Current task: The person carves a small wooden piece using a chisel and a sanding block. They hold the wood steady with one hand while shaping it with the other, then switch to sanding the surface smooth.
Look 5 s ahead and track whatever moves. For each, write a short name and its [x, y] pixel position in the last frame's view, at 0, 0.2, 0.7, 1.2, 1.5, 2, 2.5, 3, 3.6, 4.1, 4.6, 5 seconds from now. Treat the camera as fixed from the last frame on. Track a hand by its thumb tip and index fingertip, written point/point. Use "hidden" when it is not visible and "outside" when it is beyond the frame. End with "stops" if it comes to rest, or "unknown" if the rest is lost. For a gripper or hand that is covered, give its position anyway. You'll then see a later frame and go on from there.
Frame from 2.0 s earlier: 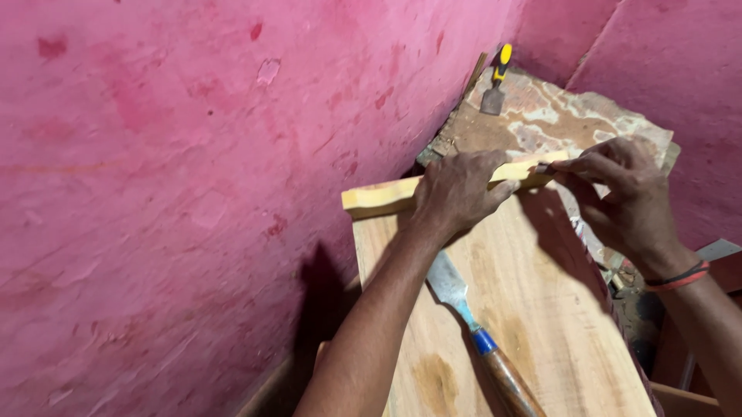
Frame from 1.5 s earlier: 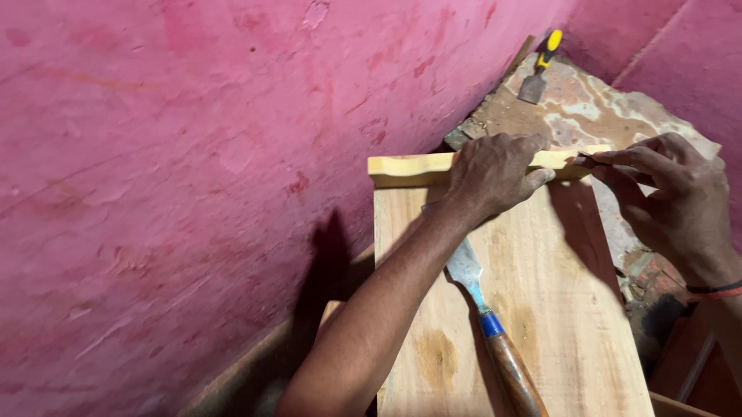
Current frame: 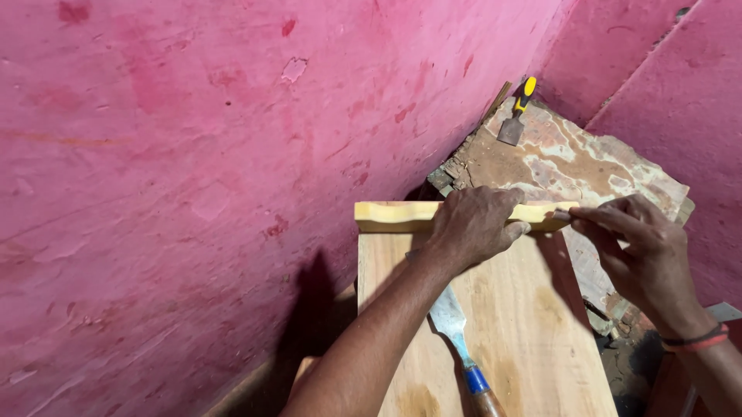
wide chisel with wooden handle and blue collar: [461, 349] [461, 349] [461, 349] [461, 349] [461, 349] [461, 350] [510, 299] [584, 270] [664, 188] [634, 119] [561, 120] [576, 126]
rolled brown sandpaper: [570, 215] [582, 202] [510, 263] [511, 275] stops
left hand: [525, 230]/[511, 208] [518, 231]/[513, 200] [474, 222]/[460, 201] [471, 187]/[463, 194] [465, 179]/[467, 195] [466, 181]/[469, 194] [463, 154]/[472, 172] [501, 184]/[503, 189] [516, 169]/[517, 171] [496, 140]/[486, 161] [532, 172]/[501, 202] [500, 145]/[507, 183]
right hand: [581, 226]/[575, 212] [593, 216]/[592, 206] [509, 265]/[511, 246] [496, 313]/[491, 294] [452, 366]/[472, 334] [450, 374]/[453, 324] [525, 314]/[515, 271] [600, 274]/[583, 233] [643, 188]/[611, 151] [623, 112]/[603, 110] [544, 132]/[533, 133] [578, 134]/[561, 133]

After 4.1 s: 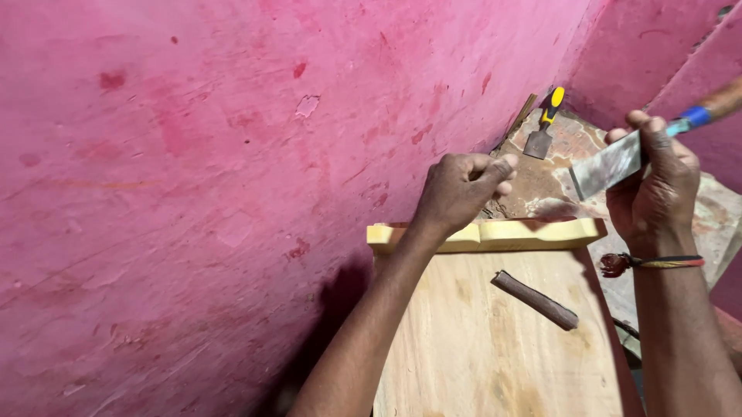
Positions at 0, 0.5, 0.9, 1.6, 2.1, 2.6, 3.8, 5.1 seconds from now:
wide chisel with wooden handle and blue collar: [669, 131] [586, 136] [604, 140] [608, 144] [609, 155] [609, 158] [613, 159] [630, 164]
left hand: [516, 159]/[508, 179] [557, 190]/[526, 220] [521, 163]/[531, 200] [553, 210]/[557, 219] [548, 228]/[548, 220] [541, 234]/[541, 227] [544, 226]/[530, 232] [552, 218]/[540, 229]
right hand: [657, 124]/[634, 122] [569, 147]/[558, 148] [608, 148]/[590, 147] [596, 154]/[580, 155] [589, 163]/[579, 161] [580, 173]/[579, 163] [576, 175]/[580, 166] [594, 175]/[596, 169]

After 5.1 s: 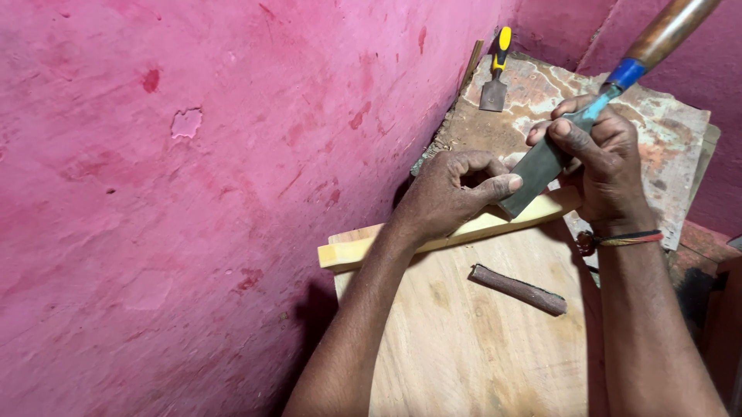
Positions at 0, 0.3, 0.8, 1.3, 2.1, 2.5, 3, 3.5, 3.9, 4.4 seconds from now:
wide chisel with wooden handle and blue collar: [594, 109] [594, 109] [597, 110] [601, 111] [597, 118] [591, 122] [586, 127] [610, 110] [604, 112] [597, 113]
left hand: [519, 184]/[509, 196] [517, 191]/[506, 197] [516, 199]/[503, 201] [520, 200]/[500, 202] [515, 207]/[496, 209] [515, 214]/[491, 218] [512, 224]/[487, 223] [498, 154]/[504, 183] [516, 179]/[503, 205] [514, 201]/[509, 198]
right hand: [556, 126]/[557, 117] [553, 129]/[555, 118] [553, 132]/[558, 116] [556, 134]/[561, 124] [552, 141]/[557, 133] [548, 150]/[551, 138] [544, 158]/[545, 148] [571, 126]/[573, 120] [567, 129]/[565, 121] [556, 132]/[557, 120]

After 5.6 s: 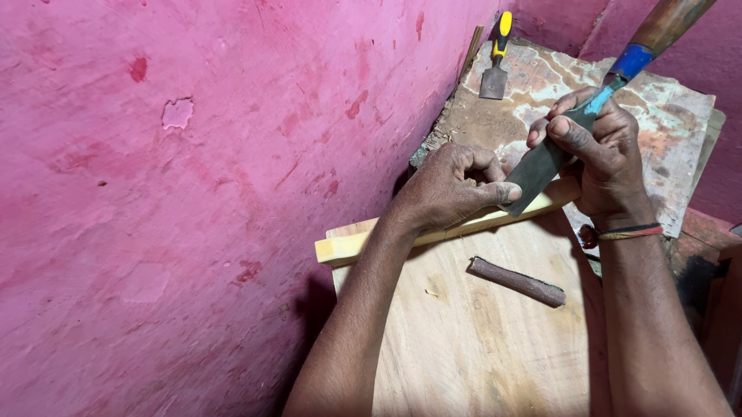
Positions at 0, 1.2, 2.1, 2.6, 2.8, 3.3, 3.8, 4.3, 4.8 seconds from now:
wide chisel with wooden handle and blue collar: [598, 102] [604, 100] [596, 107] [591, 111] [591, 112] [590, 112] [579, 108] [580, 98] [576, 96]
left hand: [518, 197]/[498, 200] [521, 187]/[511, 185] [520, 192]/[498, 195] [514, 198]/[495, 201] [516, 196]/[495, 201] [516, 197]/[495, 202] [522, 190]/[506, 201] [514, 166]/[506, 174] [516, 176]/[508, 176]
right hand: [554, 126]/[558, 118] [559, 120]/[561, 118] [551, 131]/[556, 124] [548, 138]/[552, 132] [547, 138]/[552, 132] [548, 141]/[549, 129] [539, 136]/[541, 126] [541, 121]/[538, 108] [537, 126]/[537, 108]

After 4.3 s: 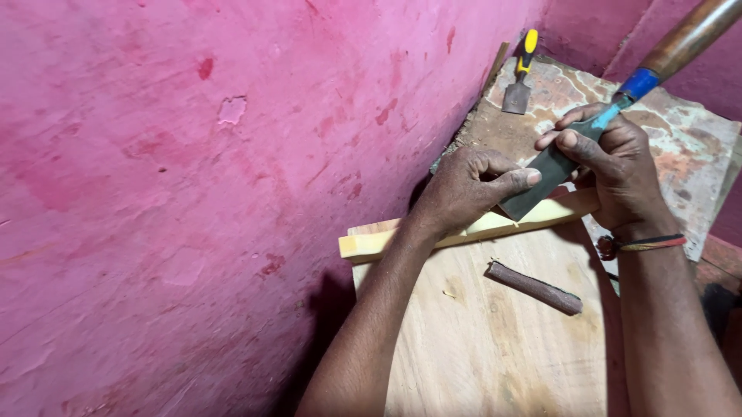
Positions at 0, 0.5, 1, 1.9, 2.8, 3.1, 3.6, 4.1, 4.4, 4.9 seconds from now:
wide chisel with wooden handle and blue collar: [606, 117] [603, 114] [606, 115] [612, 117] [601, 128] [595, 131] [604, 113] [610, 111] [614, 109] [608, 112]
left hand: [537, 179]/[527, 187] [538, 189]/[530, 189] [537, 187]/[529, 183] [542, 193]/[516, 199] [537, 204]/[516, 206] [536, 211]/[530, 207] [534, 165]/[530, 174] [531, 182]/[525, 182] [527, 187]/[517, 184] [529, 192]/[512, 191]
right hand: [566, 137]/[564, 125] [561, 142]/[562, 124] [561, 143]/[568, 127] [562, 145]/[569, 129] [557, 156]/[562, 141] [552, 162]/[556, 152] [556, 142]/[563, 127] [560, 139]/[575, 131] [564, 136]/[578, 121] [562, 140]/[573, 127]

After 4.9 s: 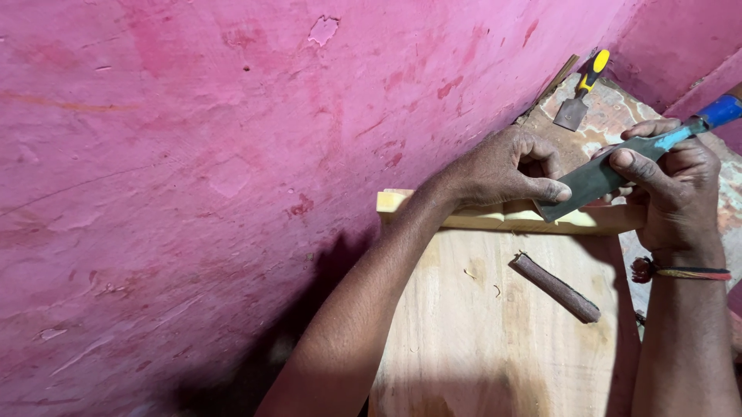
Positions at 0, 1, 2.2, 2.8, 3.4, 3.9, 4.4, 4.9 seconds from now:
wide chisel with wooden handle and blue collar: [672, 139] [655, 147] [648, 130] [652, 141] [660, 136] [655, 143] [645, 148] [657, 140]
left hand: [568, 201]/[551, 196] [555, 215]/[528, 201] [594, 182]/[572, 188] [593, 191]/[594, 190] [595, 181]/[586, 187] [587, 194]/[554, 191] [585, 208]/[578, 203] [590, 190]/[559, 191]
right hand: [615, 159]/[629, 149] [602, 168]/[613, 160] [606, 156]/[607, 141] [606, 161]/[608, 158] [611, 154]/[613, 159] [604, 162]/[614, 164] [598, 173]/[605, 170] [604, 161]/[611, 161]

